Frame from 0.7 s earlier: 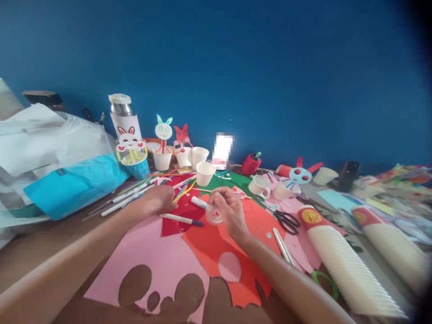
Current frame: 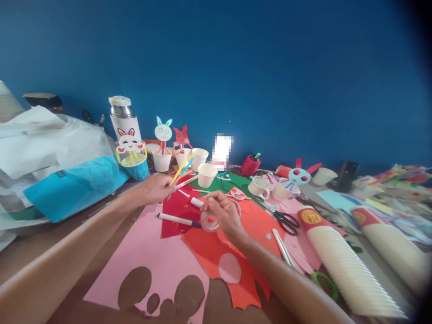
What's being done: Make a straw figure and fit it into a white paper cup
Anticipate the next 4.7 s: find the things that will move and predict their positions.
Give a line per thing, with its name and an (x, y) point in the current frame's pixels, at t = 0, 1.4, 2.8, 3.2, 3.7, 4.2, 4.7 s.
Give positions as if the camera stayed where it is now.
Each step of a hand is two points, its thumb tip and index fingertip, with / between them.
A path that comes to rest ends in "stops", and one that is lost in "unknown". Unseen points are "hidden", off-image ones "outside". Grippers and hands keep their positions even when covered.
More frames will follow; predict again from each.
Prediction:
clear tape roll: (211, 221) (208, 230) hidden hidden hidden hidden (215, 225)
right hand: (209, 198)/(208, 202) (200, 205)/(199, 212) (197, 213)/(204, 208) (197, 215)/(206, 211) (197, 214)/(206, 213) (200, 212)/(204, 210) (204, 202)/(200, 203)

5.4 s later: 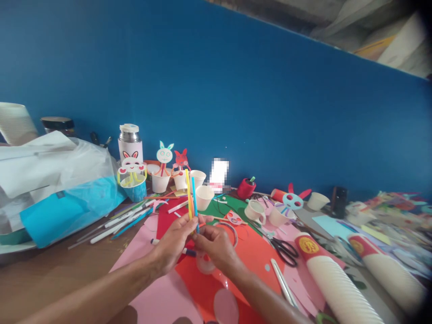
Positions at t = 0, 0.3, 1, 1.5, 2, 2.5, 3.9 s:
bunch of yellow, blue and orange straws: (192, 200) (195, 201) (192, 202) (192, 201) (195, 202) (190, 203) (175, 195)
left hand: (200, 217)/(206, 218) (201, 217)/(204, 215) (199, 217)/(199, 222) (197, 218)/(198, 223) (203, 220)/(204, 227) (201, 218)/(201, 225) (190, 202)/(193, 204)
right hand: (192, 234)/(198, 245) (195, 230)/(197, 240) (199, 229)/(202, 241) (201, 230)/(201, 244) (200, 230)/(204, 245) (202, 229)/(201, 245) (212, 223)/(204, 217)

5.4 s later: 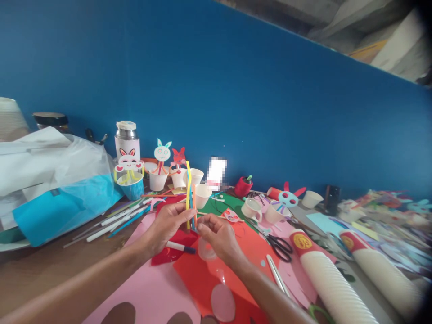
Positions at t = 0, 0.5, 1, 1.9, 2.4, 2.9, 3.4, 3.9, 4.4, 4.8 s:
clear tape roll: (207, 248) (208, 252) (206, 253) hidden hidden hidden (214, 241) (211, 240) hidden hidden
bunch of yellow, blue and orange straws: (191, 198) (193, 197) (191, 199) (189, 203) (190, 204) (192, 204) (189, 198) (196, 201) (197, 204) (196, 207)
left hand: (197, 210)/(196, 219) (199, 213)/(196, 223) (194, 209)/(197, 217) (194, 212)/(197, 216) (197, 215)/(198, 225) (198, 217)/(201, 224) (194, 214)/(198, 217) (202, 224)/(196, 235) (203, 226)/(196, 239) (203, 226)/(196, 242)
right hand: (197, 225)/(197, 227) (197, 228)/(195, 234) (196, 228)/(196, 235) (193, 233)/(192, 233) (194, 233)/(195, 235) (195, 233)/(197, 238) (209, 222)/(198, 222) (207, 230)/(201, 222) (204, 235)/(198, 231) (202, 237)/(198, 233)

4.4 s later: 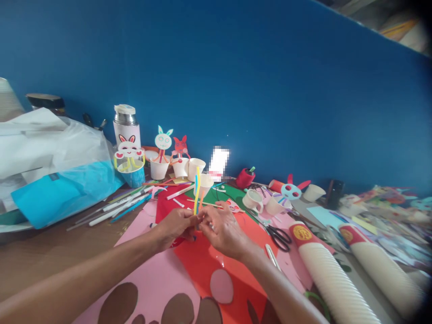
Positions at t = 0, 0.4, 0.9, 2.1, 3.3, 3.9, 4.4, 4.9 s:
clear tape roll: hidden hidden hidden hidden hidden (204, 241) (198, 239) (192, 237)
bunch of yellow, blue and orange straws: (198, 193) (198, 196) (200, 195) (202, 207) (202, 205) (201, 203) (198, 199) (195, 195)
left hand: (204, 214)/(196, 227) (204, 215)/(197, 230) (200, 220)/(200, 230) (190, 243)/(198, 244) (190, 243)/(196, 244) (193, 236)/(196, 236) (192, 231)/(195, 230) (193, 228)/(196, 226)
right hand: (205, 223)/(199, 219) (203, 225)/(199, 221) (203, 226)/(199, 223) (201, 235)/(199, 228) (202, 233)/(199, 225) (203, 225)/(197, 223) (202, 223)/(196, 218) (203, 219)/(199, 212)

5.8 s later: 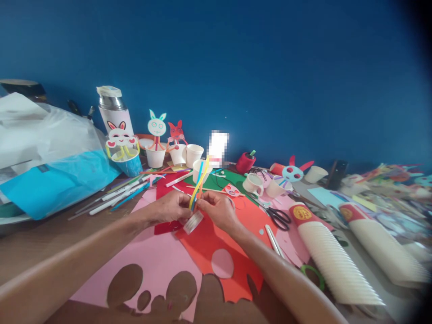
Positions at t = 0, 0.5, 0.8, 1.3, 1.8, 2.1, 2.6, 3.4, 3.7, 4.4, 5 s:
clear tape roll: (193, 222) (193, 222) (193, 222) (187, 215) (192, 209) (203, 200) (205, 200) (206, 202) (208, 206) (214, 214) (213, 214)
bunch of yellow, blue and orange straws: (199, 184) (199, 185) (198, 184) (185, 174) (182, 174) (182, 172) (183, 172) (187, 173) (190, 174) (199, 182) (200, 182)
left hand: (191, 216)/(193, 217) (190, 216)/(191, 217) (190, 215)/(190, 216) (187, 203)/(188, 203) (188, 200)/(186, 200) (188, 198)/(187, 199) (189, 199)/(187, 200) (194, 198)/(192, 200) (195, 197)/(193, 201) (203, 209)/(197, 213) (202, 210)/(196, 214)
right hand: (198, 200)/(200, 206) (199, 200)/(199, 207) (199, 199)/(197, 202) (185, 220)/(193, 218) (193, 218)/(194, 217) (210, 201)/(206, 203) (212, 198)/(209, 203) (202, 202)/(203, 194) (205, 207)/(201, 197) (205, 202)/(200, 201) (201, 200)/(201, 204)

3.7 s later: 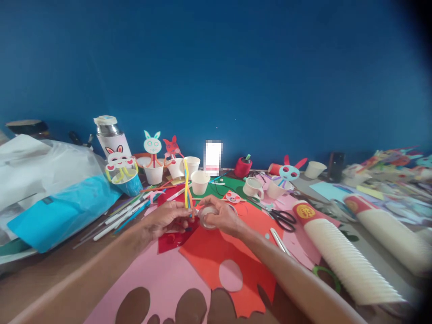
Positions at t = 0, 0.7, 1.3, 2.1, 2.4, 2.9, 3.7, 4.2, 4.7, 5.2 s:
clear tape roll: (209, 217) (216, 224) (215, 225) (215, 223) (215, 223) (215, 224) (215, 226) (213, 226) (218, 225) (211, 220)
bunch of yellow, blue and orange straws: (188, 188) (197, 194) (198, 194) (198, 189) (198, 190) (198, 192) (199, 192) (199, 191) (198, 192) (193, 191)
left hand: (195, 210)/(194, 214) (204, 221)/(199, 226) (204, 223)/(198, 227) (203, 219)/(201, 223) (203, 219)/(202, 223) (203, 220)/(201, 224) (202, 220)/(200, 224) (203, 219)/(201, 223) (204, 220)/(200, 223) (202, 216)/(199, 220)
right hand: (206, 219)/(201, 209) (205, 213)/(201, 213) (201, 212)/(202, 217) (205, 204)/(207, 209) (204, 206)/(204, 212) (203, 208)/(203, 212) (202, 210)/(201, 214) (202, 210)/(203, 213) (203, 219)/(202, 217) (206, 217)/(203, 213)

